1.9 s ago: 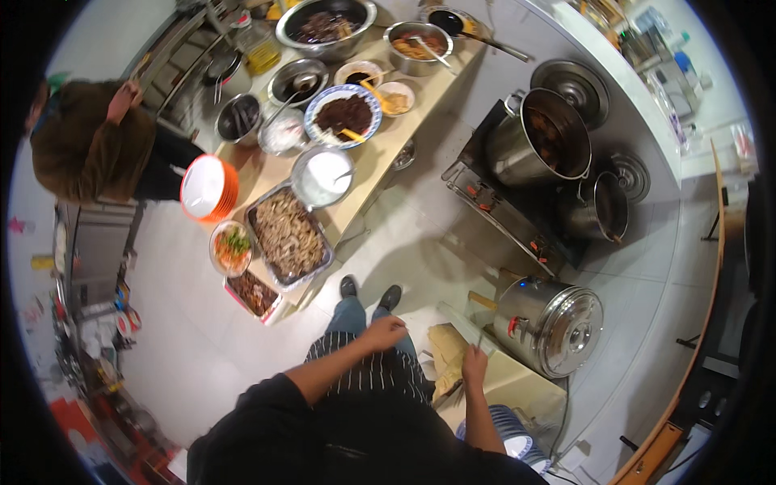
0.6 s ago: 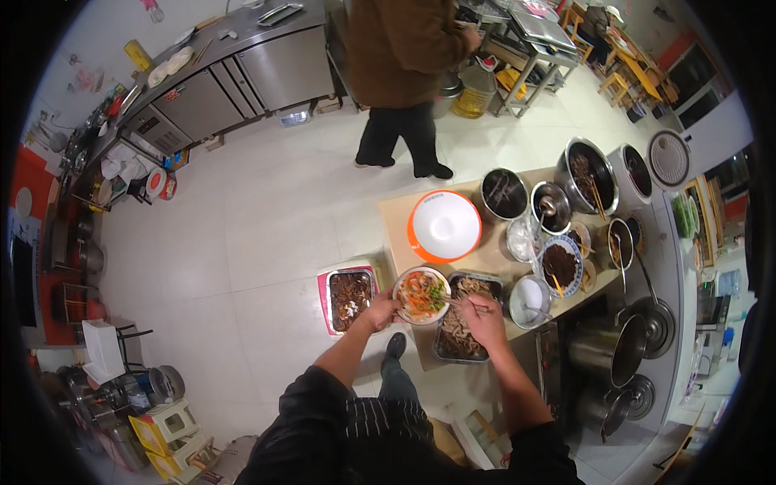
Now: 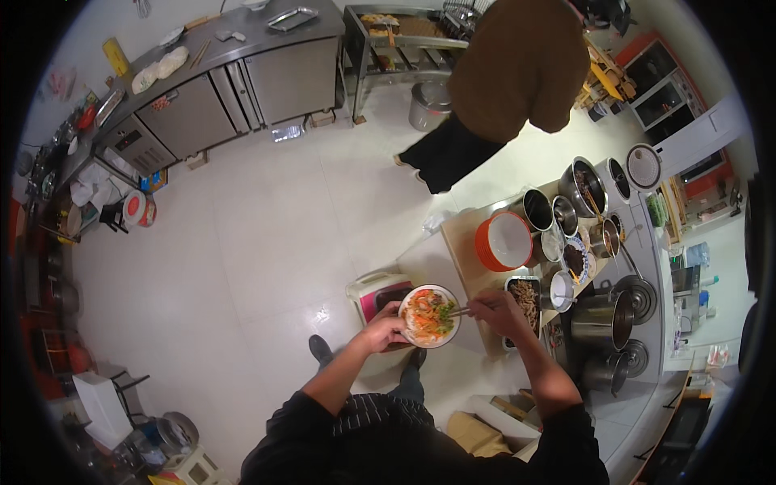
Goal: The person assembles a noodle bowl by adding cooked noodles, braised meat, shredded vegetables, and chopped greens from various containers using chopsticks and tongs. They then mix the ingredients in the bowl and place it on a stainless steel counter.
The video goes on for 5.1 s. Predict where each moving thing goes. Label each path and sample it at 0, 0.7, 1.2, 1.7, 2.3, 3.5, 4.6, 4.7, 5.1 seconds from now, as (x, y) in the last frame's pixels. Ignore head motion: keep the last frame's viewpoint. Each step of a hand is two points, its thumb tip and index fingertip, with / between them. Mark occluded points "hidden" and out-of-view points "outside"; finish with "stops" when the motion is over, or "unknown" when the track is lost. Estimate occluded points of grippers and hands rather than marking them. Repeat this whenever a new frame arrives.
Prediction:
white bowl of noodles: (429, 315) (241, 211) (245, 91) (281, 46) (291, 16) (261, 12) (271, 10) (272, 10) (279, 9)
pair of brown chopsticks: (467, 310) (290, 162) (299, 74) (330, 36) outside outside (309, 3) (312, 2) outside
left hand: (406, 327)/(409, 307) (220, 232)/(231, 215) (224, 114)/(230, 114) (261, 61)/(267, 62) (276, 27)/(282, 29) (248, 23)/(253, 29) (257, 22)/(261, 26) (257, 22)/(262, 26) (263, 22)/(269, 23)
right hand: (472, 306)/(475, 312) (294, 142)/(296, 153) (301, 63)/(299, 72) (330, 30)/(328, 35) outside outside outside outside outside

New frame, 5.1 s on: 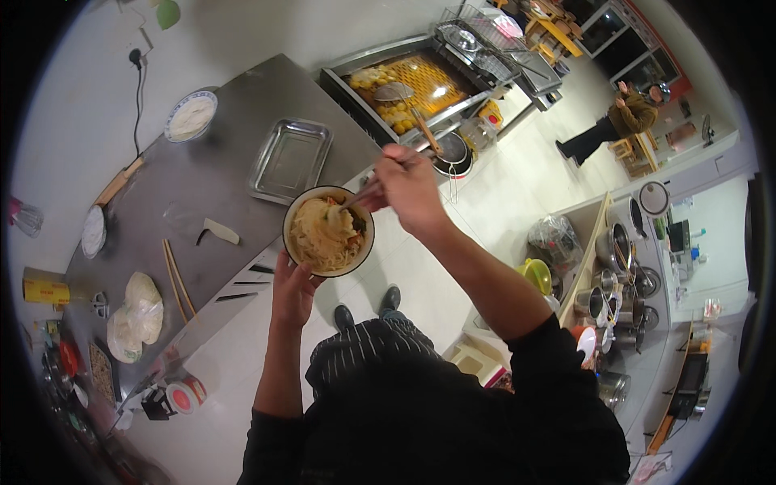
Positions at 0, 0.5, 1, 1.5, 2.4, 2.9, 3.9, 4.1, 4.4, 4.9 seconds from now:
white bowl of noodles: (329, 230) (336, 236) (328, 228) (330, 248) (326, 243) (335, 249) (332, 234) (332, 233) (335, 235) (352, 246)
pair of brown chopsticks: (378, 186) (390, 195) (385, 223) (390, 206) (404, 215) (339, 211) (409, 212) (407, 209) (399, 198) (425, 184)
left hand: (307, 263)/(301, 239) (309, 263)/(311, 241) (304, 257)/(305, 231) (294, 270)/(300, 244) (301, 273)/(296, 246) (309, 271)/(311, 246) (305, 261)/(302, 238) (308, 262)/(301, 239) (312, 265)/(306, 241) (315, 268)/(324, 242)
right hand: (378, 162)/(378, 173) (371, 194)/(378, 194) (362, 226)/(367, 221) (378, 195)/(379, 201) (409, 195)/(408, 203) (320, 198)/(322, 193) (409, 189)/(404, 200) (409, 184)/(404, 193) (405, 169)/(399, 184) (419, 158)/(411, 166)

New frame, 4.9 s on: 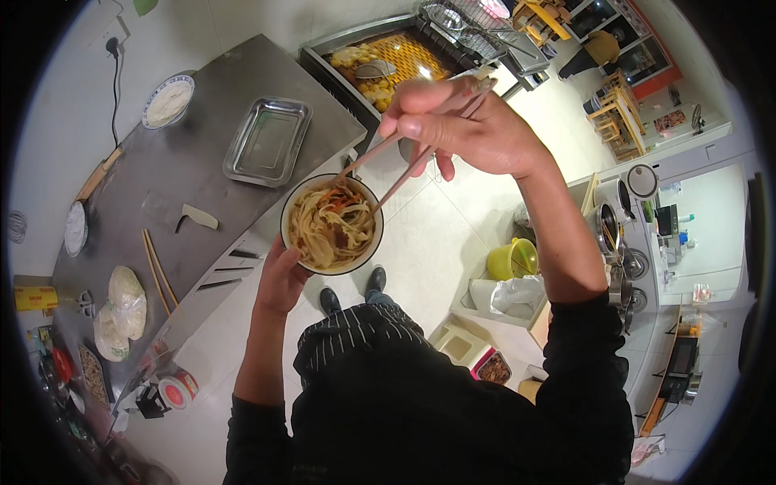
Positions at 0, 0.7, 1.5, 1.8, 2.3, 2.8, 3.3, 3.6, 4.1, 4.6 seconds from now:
white bowl of noodles: (332, 224) (319, 219) (339, 233) (332, 231) (325, 219) (323, 218) (323, 222) (323, 225) (337, 251) (353, 268)
pair of brown chopsticks: (406, 152) (407, 202) (345, 184) (404, 144) (390, 196) (387, 199) (444, 178) (450, 172) (480, 205) (558, 208)
left hand: (293, 248)/(303, 221) (289, 247)/(285, 222) (305, 259)/(306, 230) (297, 258)/(301, 227) (289, 249)/(294, 217) (287, 247)/(290, 216) (288, 250)/(292, 220) (285, 253)/(290, 220) (294, 283)/(300, 238) (304, 297)/(313, 251)
right hand: (398, 123)/(390, 133) (409, 176)/(402, 188) (319, 161)/(324, 165) (384, 125)/(387, 139) (378, 191)/(384, 203) (376, 201)/(391, 206) (443, 161)/(448, 179) (470, 156)/(461, 166) (543, 176)/(537, 185) (590, 169)/(575, 173)

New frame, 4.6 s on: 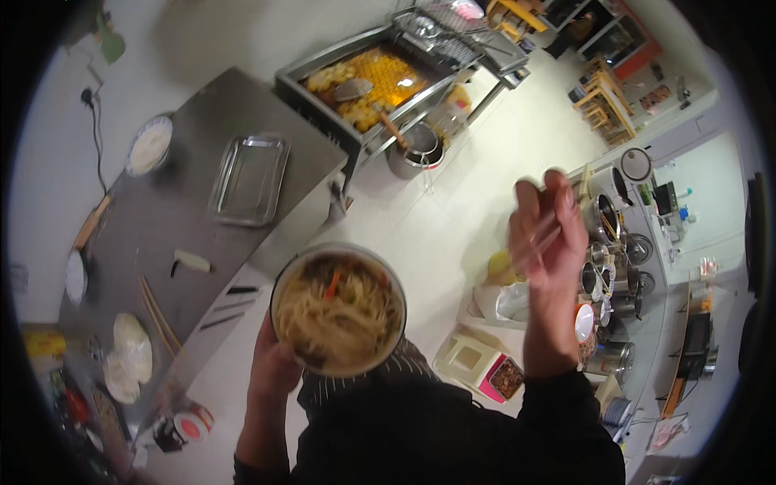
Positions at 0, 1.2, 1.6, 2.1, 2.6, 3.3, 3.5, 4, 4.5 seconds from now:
white bowl of noodles: (338, 310) (303, 266) (314, 270) (316, 272) (319, 263) (322, 257) (323, 258) (314, 260) (314, 257)
pair of brown chopsticks: (542, 235) (404, 239) (385, 232) (384, 262) (414, 234) (415, 231) (414, 220) (403, 235) (413, 239)
left hand: (290, 347)/(299, 294) (273, 305)/(266, 267) (282, 308)/(277, 271) (276, 306)/(282, 269) (282, 296)/(284, 259) (289, 293)/(285, 259) (288, 295)/(285, 261) stops
right hand: (576, 186)/(559, 194) (413, 212)/(406, 231) (397, 191)/(388, 211) (350, 274)/(377, 271) (406, 209)/(397, 225) (427, 204)/(422, 220) (431, 182)/(423, 200) (399, 207)/(389, 223) (422, 216)/(419, 228)

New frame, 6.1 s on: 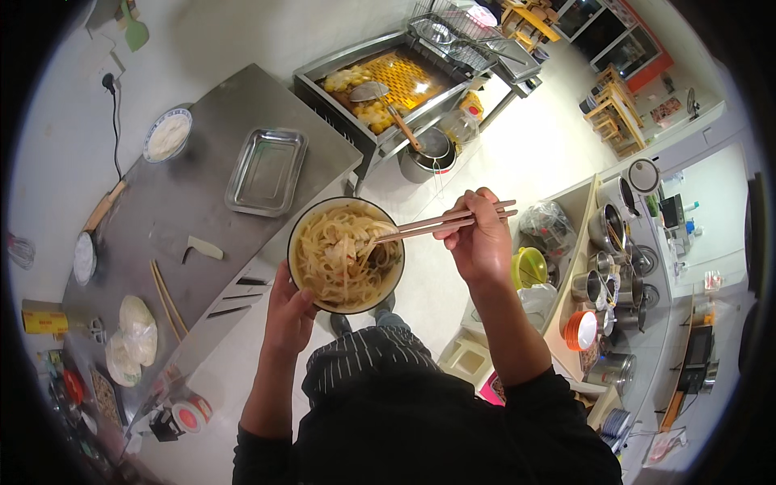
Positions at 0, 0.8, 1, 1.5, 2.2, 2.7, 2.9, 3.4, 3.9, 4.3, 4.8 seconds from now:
white bowl of noodles: (346, 256) (351, 254) (352, 259) (376, 300) (411, 299) (416, 291) (427, 294) (486, 306) (542, 305) (570, 302) (587, 311)
pair of brown chopsticks: (443, 222) (460, 204) (457, 228) (521, 303) (544, 308) (549, 289) (569, 292) (612, 302) (623, 320) (609, 332) (653, 340)
left hand: (310, 288)/(306, 254) (311, 287)/(310, 250) (312, 291)/(310, 250) (321, 334)/(323, 276) (350, 334)/(346, 281) (370, 316)/(355, 267) (381, 312)/(366, 267) (444, 300)/(425, 257) (542, 308)/(513, 278) (572, 304)/(558, 282) (587, 305)/(582, 295)
right hand: (471, 195)/(467, 209) (507, 165)/(502, 182) (485, 186)/(487, 204) (537, 227)/(549, 239) (620, 201)/(618, 205) (648, 229)/(630, 232) (659, 238)/(633, 247) (678, 304)/(666, 264) (634, 317)/(627, 324) (615, 322)/(608, 326) (655, 332)/(649, 339)

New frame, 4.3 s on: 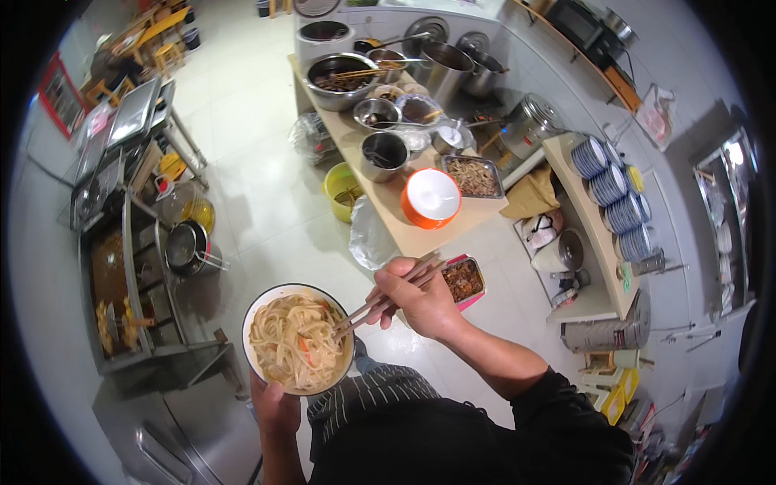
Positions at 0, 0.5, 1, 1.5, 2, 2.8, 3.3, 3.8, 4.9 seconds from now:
white bowl of noodles: (298, 339) (346, 285) (345, 284) (329, 287) (334, 293) (295, 312) (196, 369) (149, 400) (121, 357)
pair of brown chopsticks: (388, 297) (479, 226) (440, 268) (444, 229) (424, 258) (311, 256) (200, 297) (121, 347) (96, 306)
left hand: (278, 382)/(269, 336) (315, 318)/(317, 281) (315, 316)/(312, 279) (302, 328)/(292, 288) (307, 333)/(301, 295) (275, 358)/(270, 319) (192, 411)/(187, 383) (159, 434)/(153, 418) (127, 393)/(127, 381)
right hand: (379, 273)/(377, 291) (462, 217)/(467, 235) (412, 281)/(427, 273) (439, 215)/(435, 223) (419, 236)/(421, 251) (269, 267)/(291, 263) (184, 286)/(196, 301) (106, 329)/(115, 341) (82, 275)/(88, 282)

